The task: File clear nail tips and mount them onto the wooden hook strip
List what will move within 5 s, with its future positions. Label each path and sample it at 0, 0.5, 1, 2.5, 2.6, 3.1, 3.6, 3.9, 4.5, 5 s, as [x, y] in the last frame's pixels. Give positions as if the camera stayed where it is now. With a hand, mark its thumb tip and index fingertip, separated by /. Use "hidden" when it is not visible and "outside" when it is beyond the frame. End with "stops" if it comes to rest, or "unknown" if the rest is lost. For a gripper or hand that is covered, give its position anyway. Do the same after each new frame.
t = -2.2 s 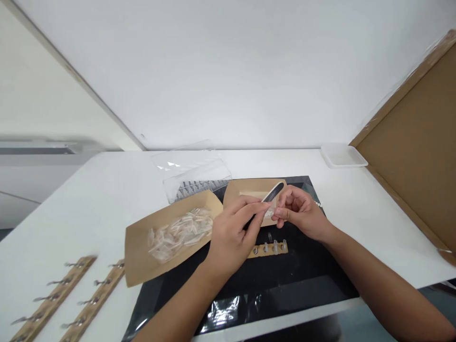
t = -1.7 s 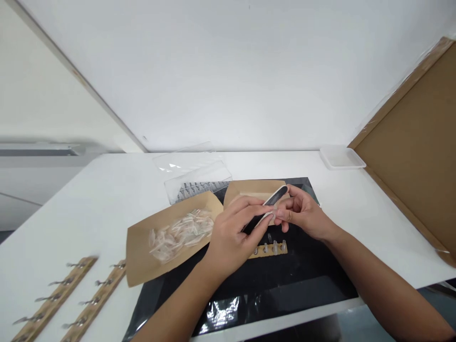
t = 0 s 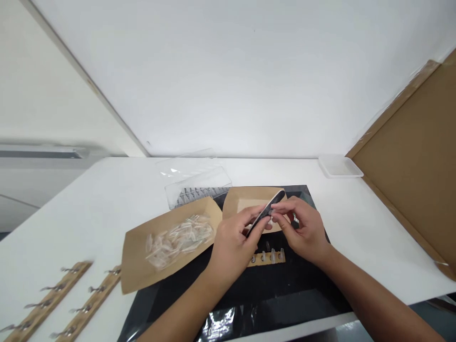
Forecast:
left hand: [269, 218]/[269, 202] [270, 221]/[274, 210] [268, 220]/[274, 212] [266, 219]/[272, 230] [265, 220]/[269, 236] [264, 219]/[273, 219] [264, 219]/[273, 218] [264, 220]/[273, 220] [264, 219]/[272, 214] [266, 221]/[274, 212]
right hand: [276, 215]/[272, 211] [278, 214]/[276, 221] [279, 210]/[275, 219] [278, 205]/[282, 217] [277, 207]/[281, 219] [275, 208]/[280, 219] [276, 205]/[279, 216] [277, 203]/[279, 215] [276, 211]/[279, 220] [282, 208]/[287, 212]

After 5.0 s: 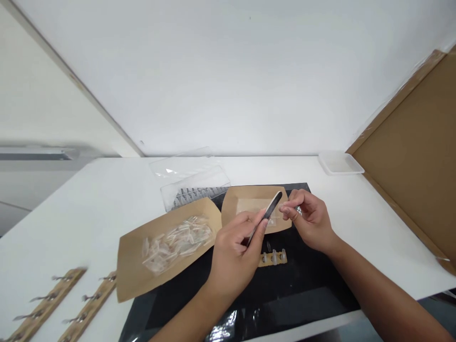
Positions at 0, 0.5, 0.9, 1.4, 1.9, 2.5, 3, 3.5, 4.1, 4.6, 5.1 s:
black nail file: [259, 226] [259, 227] [256, 224] [259, 224] [257, 223] [231, 212] [134, 242] [140, 249] stops
clear nail tip: [281, 208] [278, 207] [268, 212] [276, 202] [272, 205] [280, 210] [275, 226] [263, 245] [264, 248] [273, 229] [269, 230]
left hand: [267, 222]/[274, 212] [267, 223]/[279, 214] [262, 220]/[274, 211] [263, 221]/[275, 212] [263, 220]/[274, 214] [237, 206]/[234, 189] [162, 227]/[173, 215] [263, 249]/[266, 239] [264, 253]/[266, 243] [270, 228]/[273, 219] [265, 237]/[271, 234]
right hand: [283, 208]/[288, 213] [281, 209]/[283, 216] [277, 207]/[277, 218] [279, 201]/[281, 213] [278, 204]/[279, 216] [285, 210]/[286, 213] [277, 224]/[280, 225] [270, 248]/[270, 245] [264, 266]/[266, 253] [275, 232]/[274, 229] [269, 236]/[271, 232]

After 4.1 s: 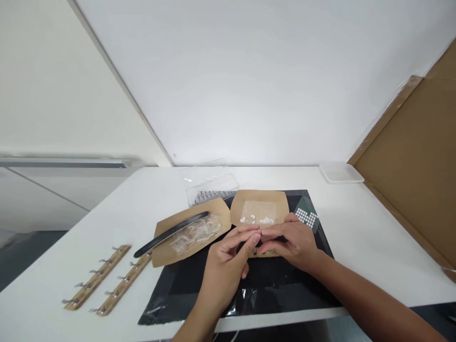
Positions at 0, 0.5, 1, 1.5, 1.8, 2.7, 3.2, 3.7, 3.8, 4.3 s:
clear nail tip: [260, 234] [269, 221] [266, 221] [261, 234] [258, 243] [264, 243] [265, 238] [263, 243] [262, 243] [257, 249]
left hand: [259, 236]/[263, 233] [266, 219]/[269, 214] [261, 225]/[267, 225] [261, 237]/[261, 234] [261, 241]/[249, 229] [249, 262]/[256, 255] [252, 255]/[256, 256] [253, 252]/[258, 252] [253, 251]/[257, 251] [252, 255]/[253, 247]
right hand: [259, 247]/[261, 236] [270, 223]/[270, 221] [266, 227]/[267, 223] [257, 250]/[264, 231] [255, 258]/[258, 239] [261, 252]/[264, 237] [261, 248]/[265, 233] [260, 253]/[263, 236] [260, 253]/[263, 237] [253, 260]/[257, 243]

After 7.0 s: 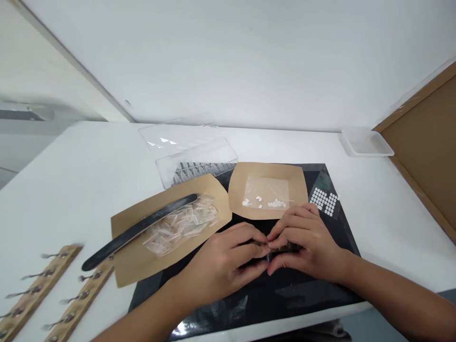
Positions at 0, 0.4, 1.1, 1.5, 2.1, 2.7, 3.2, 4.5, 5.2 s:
left hand: [268, 260]/[271, 258] [267, 258]/[270, 249] [273, 273]/[278, 254] [274, 269]/[275, 255] [276, 272]/[283, 234] [268, 259]/[269, 249] [274, 265]/[268, 263] [273, 261]/[270, 265] [270, 244]/[270, 251]
right hand: [264, 272]/[276, 250] [266, 270]/[272, 242] [278, 255]/[282, 249] [279, 251]/[285, 253] [283, 261]/[283, 261] [279, 253]/[280, 255] [278, 251]/[277, 253] [272, 256]/[278, 254] [275, 250]/[275, 248]

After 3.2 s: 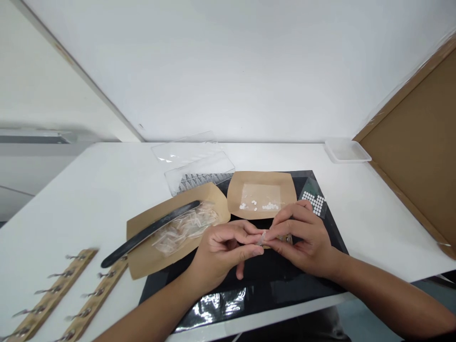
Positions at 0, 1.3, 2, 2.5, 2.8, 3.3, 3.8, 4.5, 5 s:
left hand: [264, 249]/[259, 250] [264, 249]/[262, 254] [261, 234]/[262, 244] [265, 236]/[265, 244] [267, 242]/[266, 246] [261, 236]/[262, 242] [260, 245]/[261, 240] [264, 255]/[267, 245] [264, 254]/[269, 245]
right hand: [266, 238]/[266, 240] [262, 243]/[267, 243] [265, 239]/[265, 237] [270, 236]/[266, 226] [270, 238]/[271, 237] [266, 234]/[269, 229] [267, 241]/[268, 232] [277, 239]/[273, 231] [279, 239]/[273, 234]

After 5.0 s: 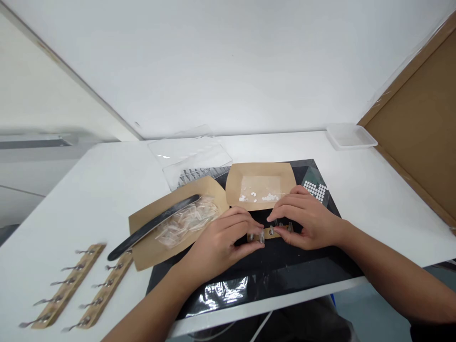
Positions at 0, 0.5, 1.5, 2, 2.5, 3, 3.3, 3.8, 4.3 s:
left hand: [264, 244]/[268, 235] [265, 245]/[268, 236] [263, 243]/[265, 236] [263, 241]/[262, 242] [263, 239]/[257, 244] [261, 241]/[263, 238] [261, 242]/[261, 233] [262, 245]/[257, 228] [261, 246]/[257, 231]
right hand: [278, 229]/[272, 223] [279, 229]/[271, 225] [267, 243]/[264, 239] [267, 241]/[273, 243] [268, 249]/[270, 246] [266, 247]/[269, 244] [270, 238]/[268, 235] [272, 239]/[265, 230] [271, 240]/[261, 229]

